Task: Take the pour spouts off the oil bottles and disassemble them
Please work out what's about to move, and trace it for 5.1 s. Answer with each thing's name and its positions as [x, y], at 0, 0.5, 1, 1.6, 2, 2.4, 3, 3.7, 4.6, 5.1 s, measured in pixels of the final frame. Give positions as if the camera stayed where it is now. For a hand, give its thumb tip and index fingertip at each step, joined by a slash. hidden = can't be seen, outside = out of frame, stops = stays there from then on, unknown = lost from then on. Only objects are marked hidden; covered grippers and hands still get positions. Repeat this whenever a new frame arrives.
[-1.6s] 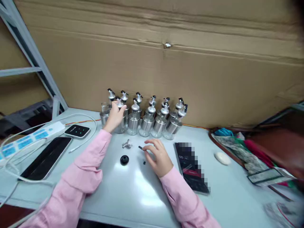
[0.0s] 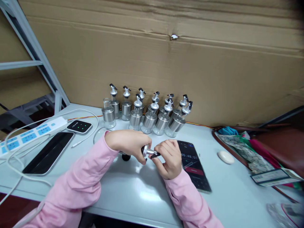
glass oil bottle with steel sleeve: [100, 136] [102, 136] [102, 138] [117, 124] [122, 121] [122, 121] [123, 119] [122, 116] stops
silver pour spout with black stopper: [148, 153] [150, 146] [151, 143] [158, 136] [161, 135] [161, 135] [160, 135] [157, 136] [144, 141] [146, 146]
black spout lever: [156, 155] [158, 145] [160, 150] [164, 145] [166, 144] [165, 144] [164, 144] [162, 145] [148, 145] hidden
left hand: [143, 162]/[145, 153] [142, 154]/[152, 145] [143, 149]/[152, 142] [136, 108]/[131, 109] [134, 103]/[128, 105] [133, 104]/[127, 106] [129, 102]/[125, 103] [128, 102]/[129, 98] [140, 146]/[147, 144] [144, 152]/[142, 150]
right hand: [153, 154]/[154, 155] [155, 146]/[160, 162] [160, 140]/[164, 158] [163, 135]/[164, 151] [166, 134]/[166, 150] [166, 134]/[166, 150] [165, 134]/[165, 150] [163, 134]/[163, 151] [155, 140]/[146, 153] [150, 143]/[150, 158]

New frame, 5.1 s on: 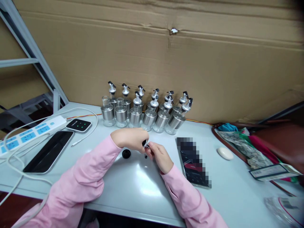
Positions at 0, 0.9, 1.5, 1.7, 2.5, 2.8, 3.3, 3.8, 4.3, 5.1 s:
silver pour spout with black stopper: [145, 144] [157, 141] [161, 143] [158, 143] [147, 144] [136, 144] [137, 154] [137, 148] [139, 144] [138, 148]
black spout lever: hidden hidden hidden hidden [153, 140] [140, 142] [143, 148] [143, 144] [144, 141] [144, 146]
left hand: [143, 150]/[142, 149] [153, 141]/[153, 144] [158, 141]/[159, 143] [160, 143]/[160, 146] [148, 146]/[151, 140] [138, 147]/[135, 150] [142, 160]/[134, 160] [139, 151]/[139, 145] [138, 146]/[143, 141] [135, 150]/[143, 140]
right hand: [150, 141]/[149, 156] [157, 139]/[157, 152] [164, 139]/[156, 147] [167, 142]/[157, 147] [149, 144]/[148, 139] [134, 150]/[136, 135] [135, 158]/[140, 146] [137, 151]/[140, 136] [140, 146]/[141, 136] [141, 150]/[140, 142]

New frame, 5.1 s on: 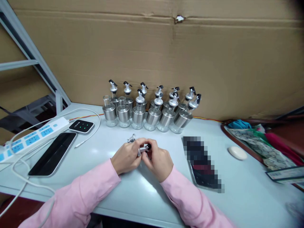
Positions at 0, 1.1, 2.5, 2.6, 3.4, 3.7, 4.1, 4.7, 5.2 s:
silver pour spout with black stopper: [143, 149] [139, 152] [130, 140] stops
black spout lever: [149, 147] [147, 144] [158, 144] [158, 144] [152, 145] [151, 144] [150, 142] stops
small black spout cap: hidden [146, 148] [136, 133] stops
left hand: [139, 152]/[148, 141] [137, 153]/[144, 147] [130, 140]/[134, 134] [129, 140]/[134, 135] [130, 141]/[136, 137] stops
right hand: [145, 152]/[144, 143] [148, 154]/[149, 155] [159, 138]/[162, 140] [159, 138]/[162, 140] [161, 144]/[153, 143] [159, 145]/[150, 143] [155, 146]/[150, 146] [156, 147]/[150, 145] [152, 148]/[147, 148]

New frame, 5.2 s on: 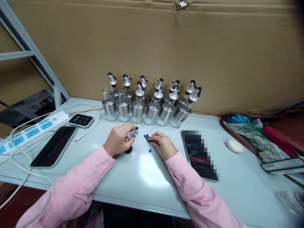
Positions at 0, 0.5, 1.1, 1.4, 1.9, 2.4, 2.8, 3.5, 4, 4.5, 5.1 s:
silver pour spout with black stopper: [131, 134] [132, 134] [132, 134] [134, 134] [134, 135] [135, 135] [135, 136] [141, 137] [144, 137] [143, 138] [144, 141]
left hand: [130, 135]/[136, 131] [130, 135]/[136, 132] [130, 135]/[135, 132] [133, 138]/[137, 130] [138, 136]/[138, 129] [138, 136]/[138, 128] [140, 137]/[140, 131] [143, 140]/[146, 135] [144, 141]/[148, 138] [144, 141]/[145, 140] [143, 143]/[145, 143]
right hand: [152, 142]/[147, 141] [152, 141]/[148, 141] [153, 142]/[148, 140] [151, 141]/[148, 141] [153, 140]/[150, 141] [153, 141]/[150, 136] [151, 140]/[148, 137] [149, 137]/[146, 134] [149, 138]/[146, 138] [149, 138]/[146, 138] [148, 140]/[144, 142]

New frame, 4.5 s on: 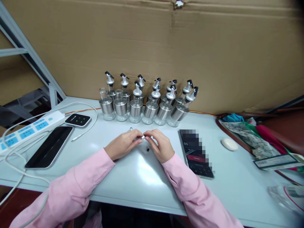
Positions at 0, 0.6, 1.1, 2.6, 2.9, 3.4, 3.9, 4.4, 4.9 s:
silver pour spout with black stopper: [141, 137] [141, 140] [138, 138] [135, 133] [135, 134] [133, 131] [142, 134] [144, 135] [142, 140]
left hand: [142, 140]/[143, 139] [141, 142]/[143, 142] [139, 138]/[141, 137] [137, 134]/[139, 132] [138, 135]/[139, 132] [137, 131]/[137, 129] [139, 138]/[140, 139] [139, 139]/[140, 141] [145, 147]/[146, 136]
right hand: [146, 137]/[143, 137] [146, 139]/[142, 141] [151, 134]/[151, 143] [152, 145]/[148, 147] [148, 149]/[147, 150] [147, 146]/[147, 147] [148, 137]/[146, 136] [146, 138]/[144, 131] [146, 142]/[145, 139]

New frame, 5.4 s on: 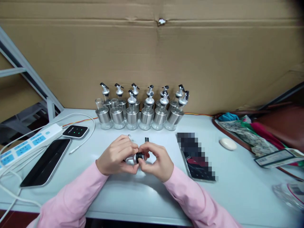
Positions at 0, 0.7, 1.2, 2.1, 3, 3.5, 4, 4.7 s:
silver pour spout with black stopper: [135, 158] [139, 157] [137, 162] [136, 152] [141, 149] stops
left hand: [138, 159]/[139, 154] [144, 165]/[139, 150] [145, 169]/[137, 156] [142, 158]/[137, 154] [142, 156]/[145, 143] [140, 155]/[142, 142] stops
right hand: [141, 160]/[140, 155] [142, 158]/[144, 157] [140, 165]/[144, 161] [140, 160]/[138, 164] [142, 150]/[143, 151] [142, 151]/[142, 148] [142, 152]/[141, 150] [145, 151]/[144, 152]

